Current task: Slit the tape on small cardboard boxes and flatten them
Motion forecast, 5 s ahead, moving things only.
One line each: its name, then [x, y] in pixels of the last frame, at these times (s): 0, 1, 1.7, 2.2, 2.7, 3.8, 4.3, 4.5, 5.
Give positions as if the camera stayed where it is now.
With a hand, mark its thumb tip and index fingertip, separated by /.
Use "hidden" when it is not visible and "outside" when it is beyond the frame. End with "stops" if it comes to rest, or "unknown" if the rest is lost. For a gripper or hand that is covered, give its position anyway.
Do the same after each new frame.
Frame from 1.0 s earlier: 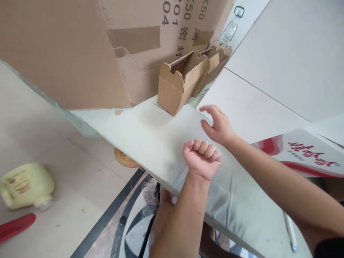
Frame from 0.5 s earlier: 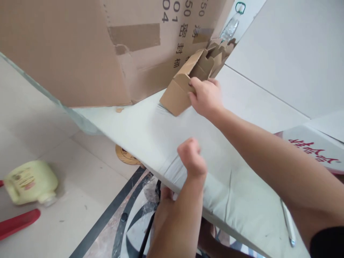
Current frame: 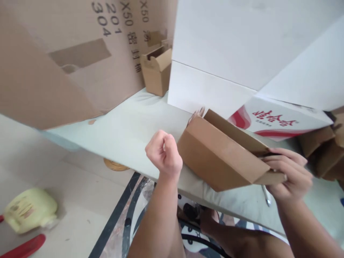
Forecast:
small brown cardboard box: [223, 154] [272, 172] [272, 165] [256, 160] [245, 160] [261, 165] [257, 163] stops
white utility knife: [266, 194] hidden hidden hidden [278, 182] outside [301, 187] [308, 193] outside
left hand: [166, 135]/[170, 153] [261, 147]/[250, 143] [255, 144]/[249, 138] [232, 139]/[229, 130] [231, 140]/[235, 137] [245, 148]/[245, 145] [245, 149]/[245, 145] [245, 149]/[245, 145] [241, 146]/[243, 142]
right hand: [263, 168]/[259, 172] [302, 185]/[305, 186] [290, 168]/[285, 158] [283, 175]/[299, 160] [281, 170]/[276, 170] outside [288, 171]/[276, 162] [289, 174]/[276, 169] outside

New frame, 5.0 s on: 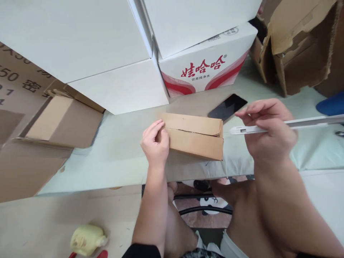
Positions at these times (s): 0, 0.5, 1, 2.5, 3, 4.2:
white utility knife: [285, 125] [225, 131] [232, 133] stops
right hand: [251, 123]/[253, 114] [218, 131]/[214, 131] [209, 133]/[206, 122] [204, 139]/[203, 124] stops

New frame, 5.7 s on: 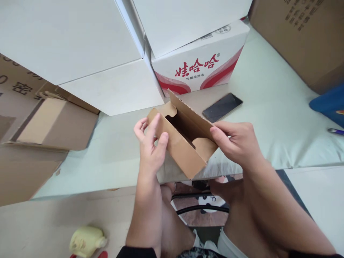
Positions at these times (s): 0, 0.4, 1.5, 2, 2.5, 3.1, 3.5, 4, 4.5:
small brown cardboard box: [184, 136] [178, 135] [181, 134] [185, 134] [195, 137] [195, 136] [203, 137] [204, 138] [198, 136]
left hand: [162, 132]/[159, 118] [151, 136]/[158, 140] [165, 139]/[163, 144] [171, 142]/[168, 143] [188, 151]/[184, 151] [185, 148]/[183, 150] [194, 162]/[186, 159] [191, 166]/[181, 164] [182, 153]/[177, 152]
right hand: [210, 129]/[221, 144] [209, 131]/[200, 128] [185, 162]/[179, 151] [184, 162]/[182, 159] [186, 162]/[183, 157] [185, 164]/[184, 161] [188, 164]/[180, 147] [187, 159]/[187, 158] [186, 154]/[191, 165]

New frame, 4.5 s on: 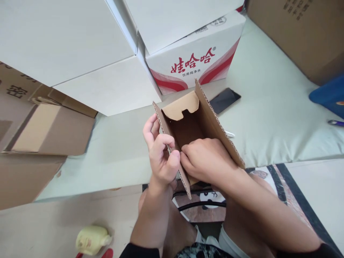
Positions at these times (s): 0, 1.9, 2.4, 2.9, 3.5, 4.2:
small brown cardboard box: [195, 133] hidden [155, 131] [160, 133] [166, 127] [171, 126]
right hand: [183, 152]/[189, 162] [220, 119]/[217, 109] [187, 138]/[187, 121] [187, 135]/[186, 122] [196, 123]/[193, 112] [194, 126]/[194, 117]

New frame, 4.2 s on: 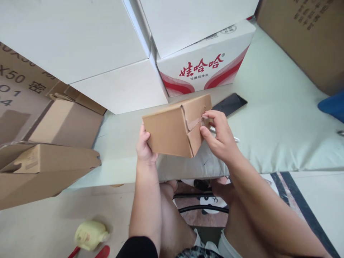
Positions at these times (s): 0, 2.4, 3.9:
small brown cardboard box: [177, 127] [185, 136] [197, 154]
white utility knife: [235, 139] hidden [276, 108]
left hand: [147, 131]/[150, 121] [131, 129]/[132, 128] [172, 141]/[181, 144]
right hand: [200, 128]/[200, 119] [189, 142]/[179, 132] [264, 116]/[257, 110]

